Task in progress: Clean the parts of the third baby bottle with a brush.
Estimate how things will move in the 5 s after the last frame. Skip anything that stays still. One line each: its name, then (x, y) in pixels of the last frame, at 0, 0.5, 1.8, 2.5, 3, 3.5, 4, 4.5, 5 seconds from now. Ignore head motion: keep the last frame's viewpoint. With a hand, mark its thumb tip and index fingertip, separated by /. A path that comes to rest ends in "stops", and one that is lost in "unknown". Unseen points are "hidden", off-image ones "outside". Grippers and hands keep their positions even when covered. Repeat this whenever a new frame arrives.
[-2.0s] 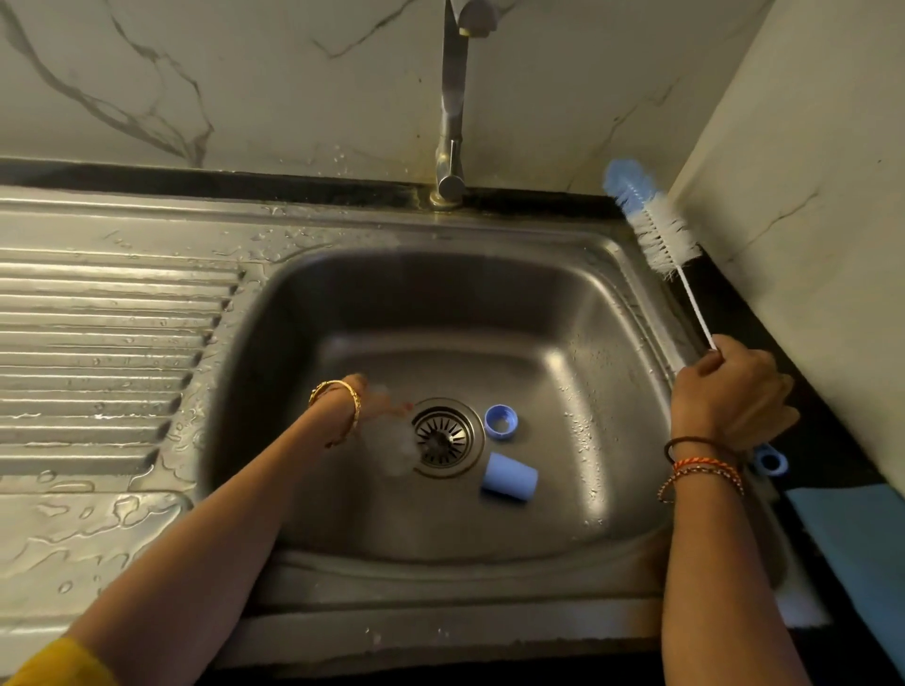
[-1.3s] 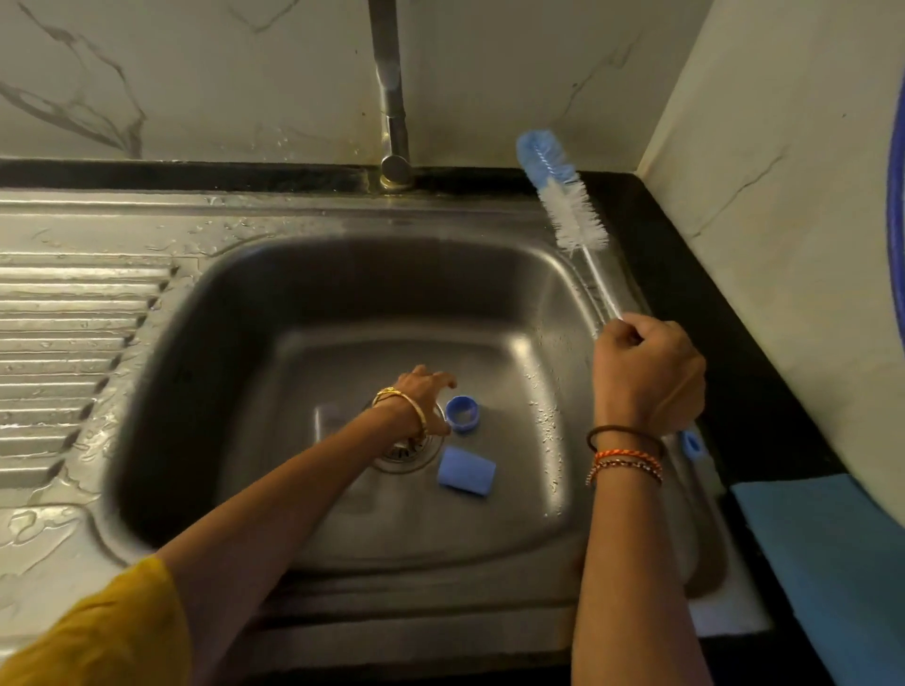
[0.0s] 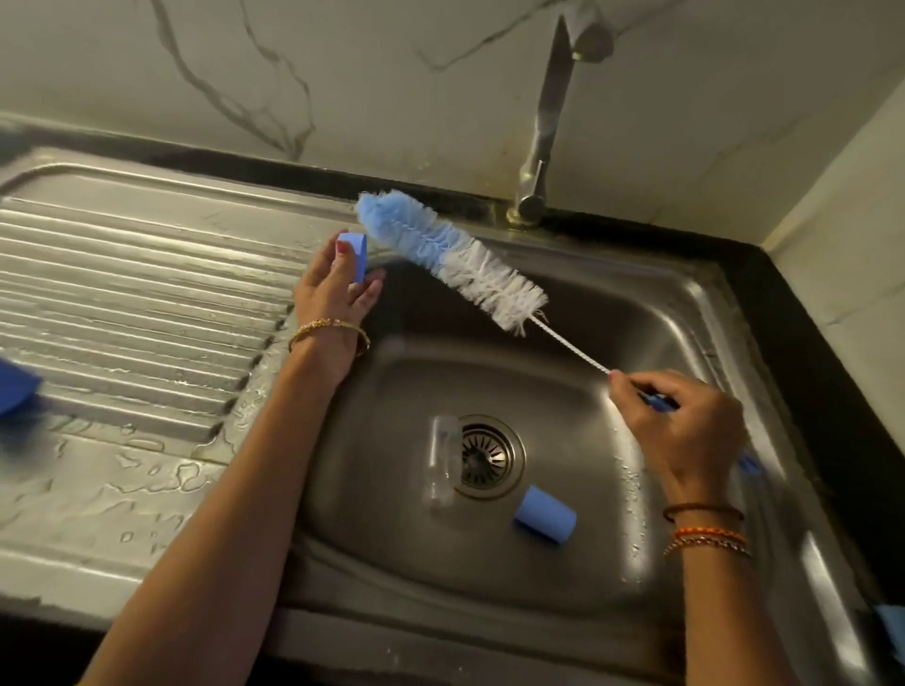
blue and white bottle brush: (526, 313) (479, 355) (498, 326) (471, 347) (486, 333) (463, 369) (449, 361) (485, 365) (555, 333)
blue bottle screw ring: (352, 255) (331, 265) (323, 273) (309, 264) (317, 264) (311, 258) (307, 277) (339, 275) (391, 351)
left hand: (344, 241)/(349, 230) (305, 243)/(329, 253) (314, 248)/(324, 240) (294, 245)/(306, 236) (301, 245)/(316, 234) (295, 235)/(310, 226) (289, 249)/(308, 253) (326, 250)/(333, 241) (385, 294)/(393, 331)
right hand: (615, 366)/(617, 383) (575, 391)/(586, 410) (600, 376)/(602, 385) (583, 393)/(567, 394) (575, 382)/(572, 379) (531, 423)/(553, 472) (536, 395)/(542, 406) (554, 396)/(583, 448) (619, 363)/(655, 430)

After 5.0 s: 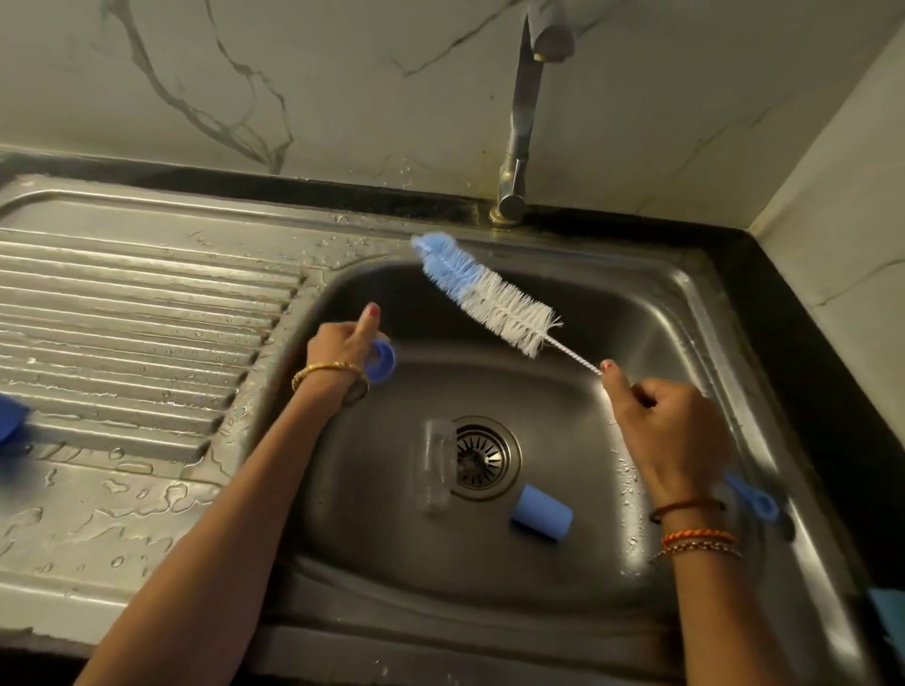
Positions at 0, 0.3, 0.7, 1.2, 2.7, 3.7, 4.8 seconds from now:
blue and white bottle brush: (539, 332) (532, 346) (521, 367) (513, 363) (481, 358) (483, 361) (457, 349)
blue bottle screw ring: (378, 359) (390, 449) (366, 465) (389, 466) stops
clear bottle nipple: hidden hidden hidden hidden (337, 299) (320, 294) (304, 284)
left hand: (370, 303)/(381, 338) (424, 411)/(387, 434) (403, 428)/(369, 437) (475, 459)/(472, 440) (332, 286)/(332, 285) (308, 290)/(321, 292) (298, 279)/(319, 276)
right hand: (604, 359)/(643, 425) (592, 385)/(634, 429) (584, 398)/(635, 440) (571, 393)/(610, 433) (547, 373)/(593, 429) (554, 383)/(585, 424) (560, 394)/(562, 400)

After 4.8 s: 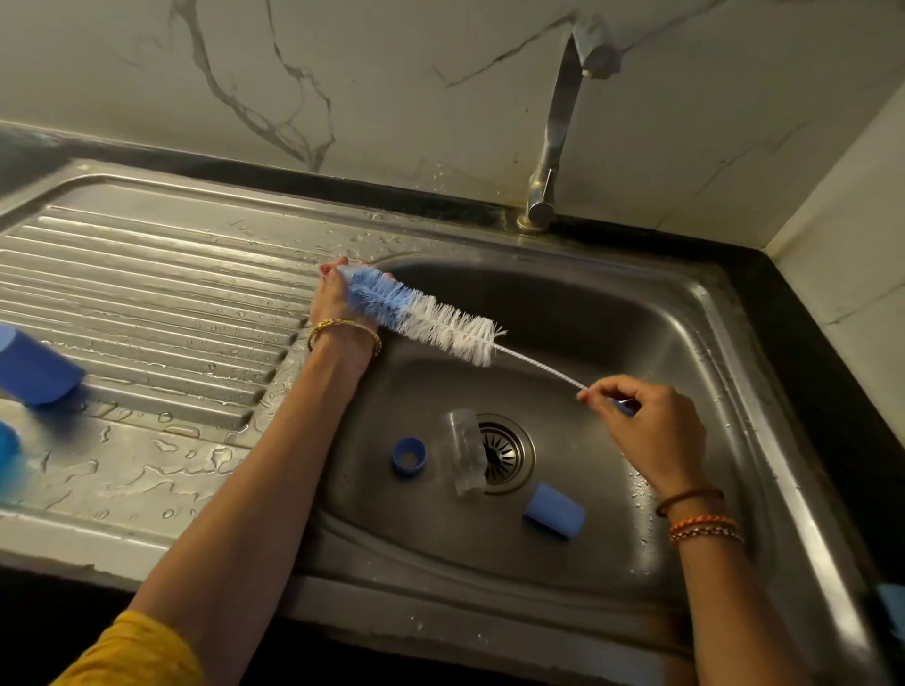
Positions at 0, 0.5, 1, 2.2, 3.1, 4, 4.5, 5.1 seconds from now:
blue and white bottle brush: (485, 342) (524, 358) (510, 342) (501, 363) (497, 365) (561, 333) (545, 367) (549, 368)
clear bottle nipple: (342, 273) (370, 269) (359, 289) (355, 272) (349, 264) (423, 312) hidden hidden
left hand: (339, 267)/(356, 267) (370, 265)/(392, 256) (352, 273)/(356, 269) (333, 248)/(347, 246) (341, 252)/(340, 227) (418, 291)/(413, 288) (421, 397)/(406, 393) (523, 464)/(536, 435)
right hand: (583, 390)/(584, 396) (604, 417)/(611, 449) (614, 378)/(618, 398) (577, 407)/(597, 442) (573, 405)/(607, 449) (663, 364)/(667, 413) (616, 381)/(626, 422) (611, 388)/(637, 433)

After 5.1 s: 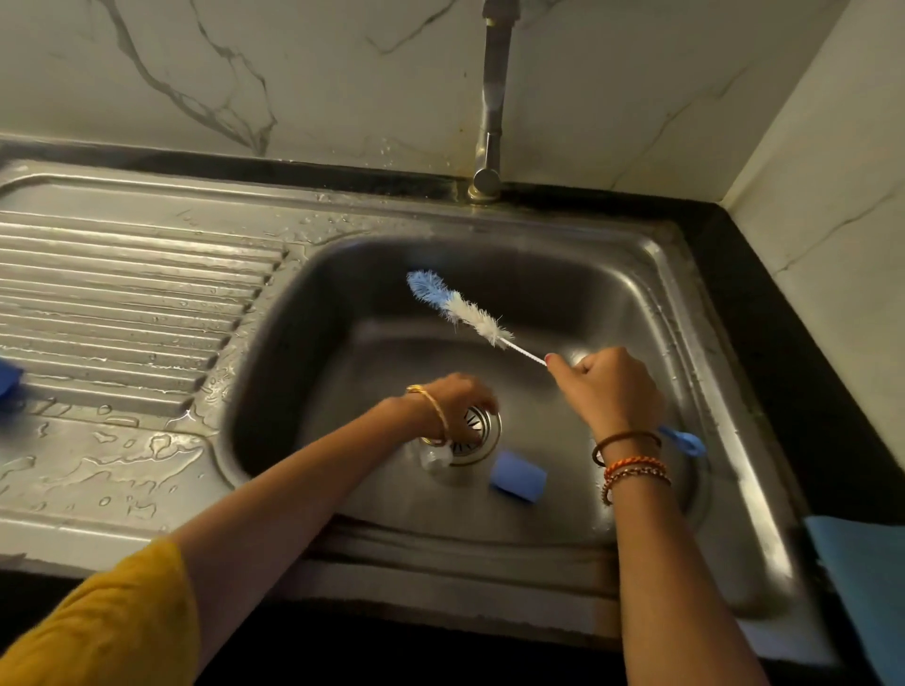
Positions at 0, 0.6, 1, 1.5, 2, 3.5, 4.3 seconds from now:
blue and white bottle brush: (496, 335) (503, 331) (490, 290) (514, 285) (508, 299) (471, 337) (448, 344)
light blue bottle cap: (518, 477) (518, 460) (380, 284) (330, 189) (353, 181) (348, 275) (323, 288)
left hand: (482, 433)/(496, 404) (519, 471)/(528, 430) (378, 285)/(391, 289) (322, 164)/(326, 187) (352, 161)/(340, 175) (346, 271)/(365, 277) (329, 281)/(337, 288)
right hand: (558, 350)/(583, 393) (559, 342)/(581, 385) (556, 335)/(575, 377) (583, 339)/(593, 388) (574, 352)/(596, 395) (557, 377)/(577, 426) (541, 380)/(568, 390)

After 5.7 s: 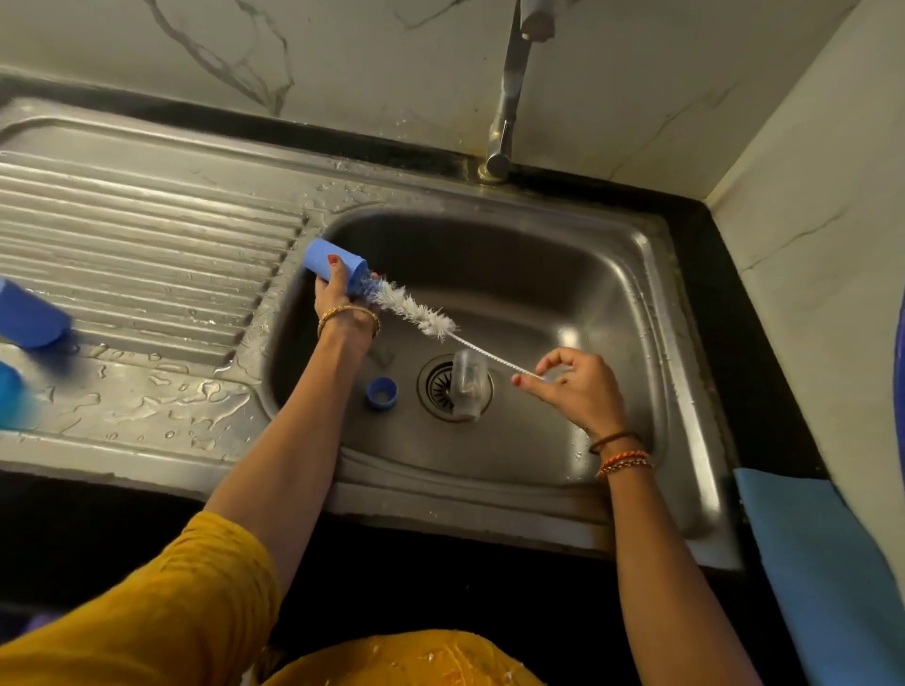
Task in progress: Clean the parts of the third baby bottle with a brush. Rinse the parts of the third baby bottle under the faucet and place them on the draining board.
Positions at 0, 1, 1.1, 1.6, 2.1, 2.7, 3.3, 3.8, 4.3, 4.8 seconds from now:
blue and white bottle brush: (444, 330) (470, 305) (469, 306) (495, 320) (528, 300) (520, 290) (661, 248) (674, 260) stops
light blue bottle cap: (335, 265) (353, 257) (353, 259) (347, 265) (395, 319) (416, 364) (434, 358) stops
left hand: (340, 257)/(341, 264) (356, 255)/(364, 266) (355, 259)/(357, 266) (349, 257)/(340, 265) (408, 306)/(379, 308) (428, 357)/(390, 340) (428, 349)/(406, 329) (451, 352)/(441, 335) (433, 361)/(431, 337) (437, 372)/(436, 338)
right hand: (514, 372)/(536, 381) (551, 342)/(558, 365) (549, 345)/(568, 381) (567, 359)/(587, 401) (588, 341)/(605, 391) (577, 335)/(616, 380) (697, 334)/(676, 369) (710, 349)/(710, 335) (696, 333)/(719, 316) (498, 368)/(464, 340)

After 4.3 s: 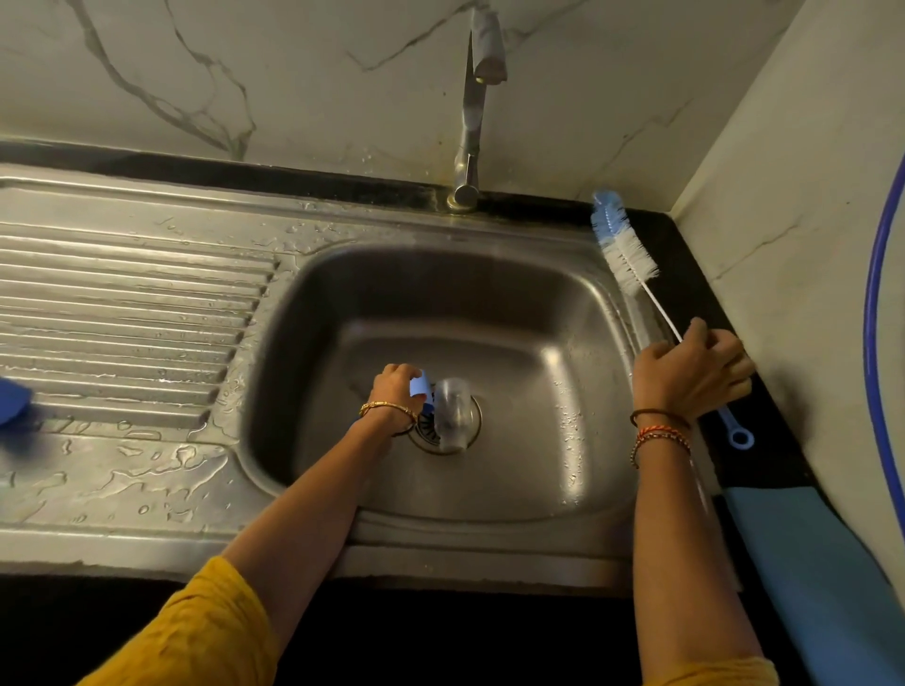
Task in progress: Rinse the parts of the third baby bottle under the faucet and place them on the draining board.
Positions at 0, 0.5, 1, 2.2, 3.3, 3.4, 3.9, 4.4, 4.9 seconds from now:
clear baby bottle: (452, 413) (452, 413) (452, 416) (432, 254) (425, 266) stops
left hand: (418, 395)/(414, 370) (422, 405)/(419, 370) (417, 408)/(410, 363) (446, 262)/(421, 228) (441, 269)/(414, 237) stops
right hand: (674, 348)/(694, 329) (483, 397)/(448, 371) (459, 406)/(431, 381) (483, 169)/(458, 203) (460, 182)/(454, 196) (460, 180)/(456, 195) (473, 179)/(458, 195) stops

